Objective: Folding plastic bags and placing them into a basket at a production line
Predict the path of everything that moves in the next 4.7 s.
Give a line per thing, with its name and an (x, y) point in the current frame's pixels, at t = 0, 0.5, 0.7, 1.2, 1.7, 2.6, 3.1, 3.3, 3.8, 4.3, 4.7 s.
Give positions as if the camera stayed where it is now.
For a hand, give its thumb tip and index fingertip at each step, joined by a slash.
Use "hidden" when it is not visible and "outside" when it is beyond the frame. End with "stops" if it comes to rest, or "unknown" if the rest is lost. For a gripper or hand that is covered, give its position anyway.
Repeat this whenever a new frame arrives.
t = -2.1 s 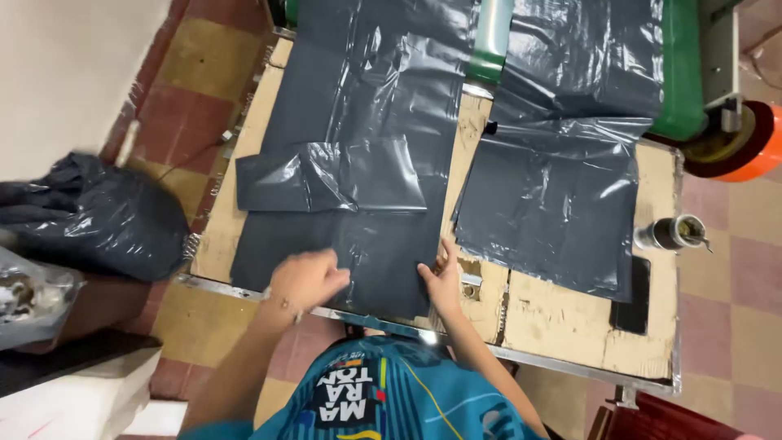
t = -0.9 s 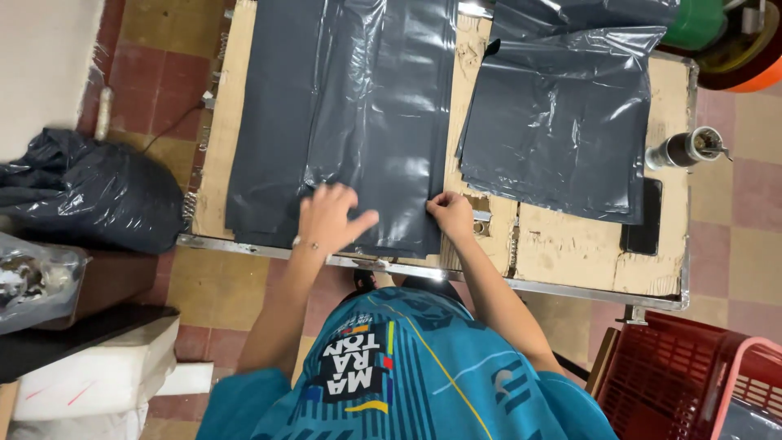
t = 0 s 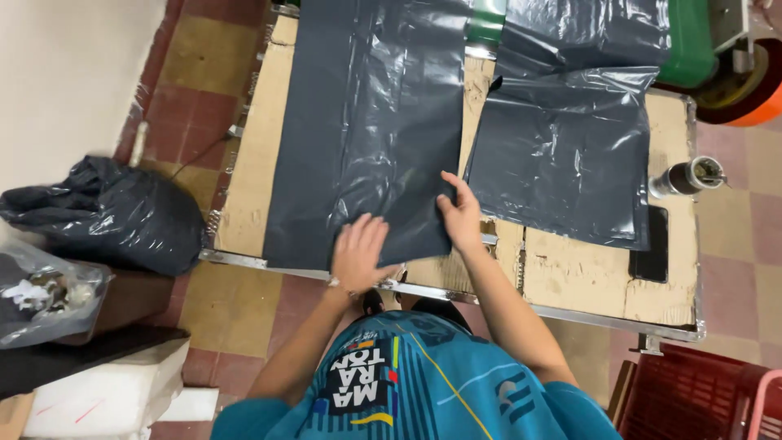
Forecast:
black plastic bag: (373, 134) (400, 229) (407, 183) (396, 137) (399, 131) (401, 180) (396, 185) (401, 184) (414, 209) (379, 195) (345, 161)
black plastic bag: (568, 116) (568, 116) (568, 116) (568, 116) (568, 116) (568, 116) (568, 116) (568, 116) (568, 116) (568, 116) (561, 143)
left hand: (404, 267)/(386, 224) (215, 390)/(218, 369) (253, 178)/(247, 170) (324, 112)/(310, 120) (411, 150)/(406, 120) (319, 148)/(294, 129) (372, 213)/(359, 170) (342, 244)/(345, 225) (348, 177)/(345, 184) (334, 170)/(321, 164) (440, 170)/(454, 145)
right hand: (442, 198)/(445, 171) (553, 316)/(538, 305) (564, 227)/(547, 226) (461, 88)/(470, 86) (449, 67)/(459, 65) (470, 242)/(466, 214) (429, 181)/(445, 150) (387, 228)/(398, 189) (432, 251)/(423, 249) (492, 250)/(493, 238) (541, 219)/(547, 199)

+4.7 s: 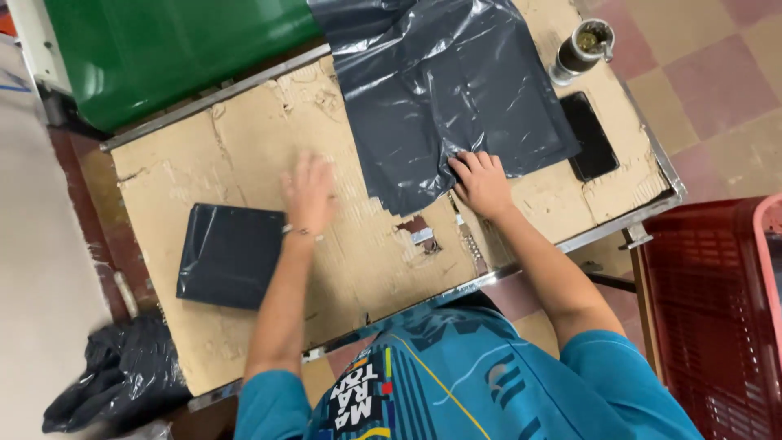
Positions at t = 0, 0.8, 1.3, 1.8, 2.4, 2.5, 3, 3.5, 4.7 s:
black plastic bag: (440, 86) (442, 72) (431, 60) (449, 154) (419, 137) (413, 134) (409, 118) (414, 114) (439, 178)
left hand: (335, 198)/(331, 167) (375, 184)/(375, 177) (379, 171)/(392, 131) (447, 274)/(462, 282) (305, 77)/(297, 72) (313, 90)/(295, 93) (408, 124)/(390, 96) (440, 143)/(438, 119) (424, 259)/(417, 260)
right hand: (456, 182)/(450, 160) (417, 200)/(421, 158) (420, 182)/(424, 164) (458, 266)/(460, 255) (499, 60)/(514, 58) (479, 49)/(485, 40) (459, 42)/(490, 21) (452, 17)/(459, 13) (426, 256)/(414, 225)

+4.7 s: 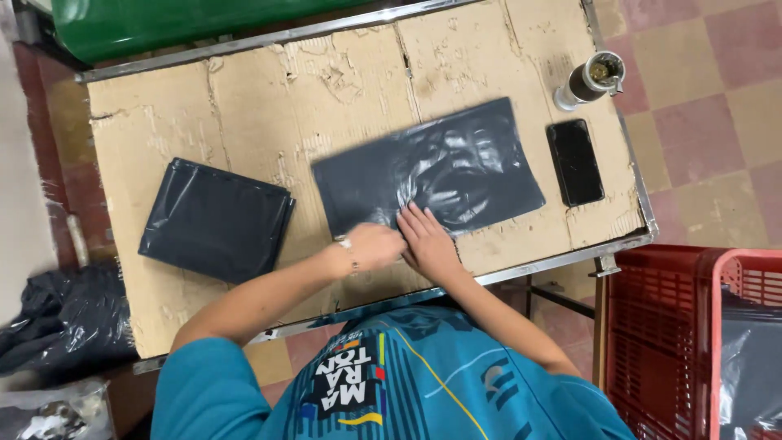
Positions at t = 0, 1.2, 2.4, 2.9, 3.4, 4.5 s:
black plastic bag: (217, 220) (217, 220) (221, 258) (583, 342) hidden hidden
black plastic bag: (430, 174) (491, 200) (249, 244) (612, 313) (737, 368) (728, 363)
left hand: (400, 251)/(393, 251) (429, 216)/(407, 217) (217, 231)/(203, 207) (627, 295)/(635, 219) (717, 313)/(707, 306) (664, 375)/(660, 355)
right hand: (403, 248)/(397, 216) (492, 210)/(516, 221) (272, 258)/(293, 187) (617, 347)/(641, 344) outside (751, 328)/(778, 307)

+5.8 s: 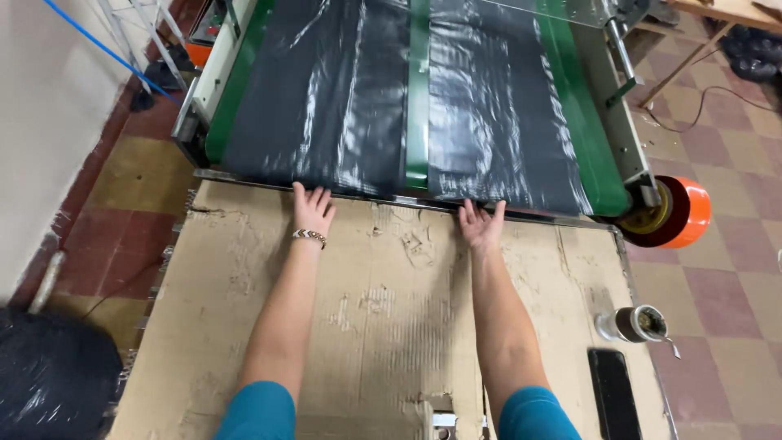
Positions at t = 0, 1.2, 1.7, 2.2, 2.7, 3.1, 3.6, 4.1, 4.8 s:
black plastic bag: (324, 92) outside (291, 301) (286, 302) (295, 295) (302, 309) (298, 359) (307, 364) (307, 355)
black plastic bag: (501, 104) (500, 255) stops
left hand: (295, 179)/(313, 185) outside (193, 408)/(170, 402) (280, 358)/(260, 328) (331, 343)/(320, 304) (257, 273)/(285, 267) (212, 300)/(205, 285) (327, 306)/(331, 280) (304, 369)/(303, 324)
right hand: (505, 198)/(482, 211) outside (386, 324)/(406, 312) (395, 328)/(413, 317) (366, 228)/(386, 193) (384, 252)/(391, 234) (394, 406)/(381, 396) (364, 312)/(371, 298) (296, 347)/(302, 314)

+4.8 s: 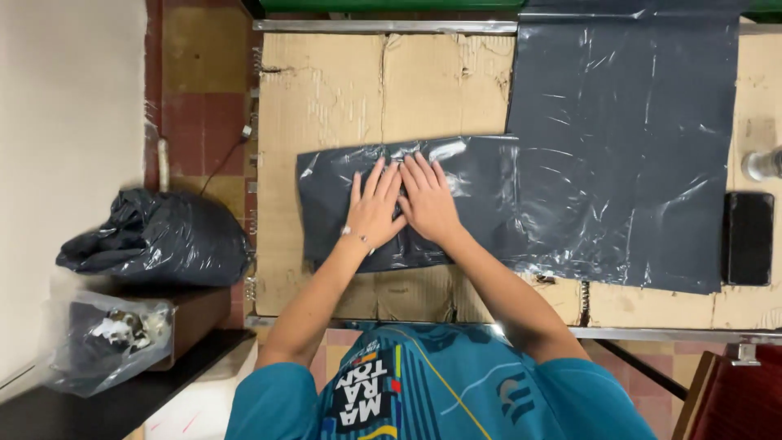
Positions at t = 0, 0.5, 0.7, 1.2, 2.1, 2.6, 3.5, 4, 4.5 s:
black plastic bag: (409, 203) (416, 201) (409, 232) (405, 217) (365, 227) stops
black plastic bag: (623, 147) (623, 147) (623, 147) (623, 147) (642, 130) (620, 213) (538, 174) (550, 170) (570, 221)
left hand: (407, 216)/(401, 175) (355, 276)/(351, 273) (400, 305)/(394, 297) (350, 203)/(341, 195) (527, 218)/(555, 225) (597, 366)/(631, 387) (474, 117)/(458, 108) (557, 178)/(552, 165) (461, 128)/(509, 150)
right hand: (398, 196)/(400, 165) (381, 295)/(380, 246) (406, 310)/(395, 297) (477, 264)/(479, 255) (530, 288)/(532, 279) (611, 323)/(609, 312) (652, 106)/(661, 103) (637, 102)/(662, 97) (689, 220)/(696, 208)

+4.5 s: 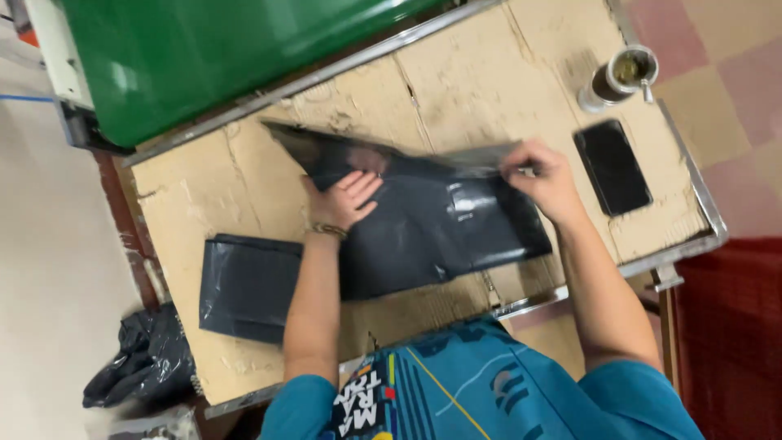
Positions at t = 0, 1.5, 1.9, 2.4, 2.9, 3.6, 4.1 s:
black plastic bag: (428, 214) (495, 217) (520, 213) (537, 206) (296, 246) (267, 280) (276, 276)
left hand: (305, 172)/(359, 171) (439, 198)/(436, 204) (467, 199)/(447, 185) (471, 202)/(466, 191) (205, 292)/(187, 290) (227, 295)/(173, 287) (234, 269)/(216, 263)
right hand: (508, 177)/(504, 166) (520, 261)/(511, 257) (545, 263)/(548, 261) (551, 248)/(556, 253) (331, 280)/(331, 273) (284, 349)/(254, 331) (284, 359)/(260, 332)

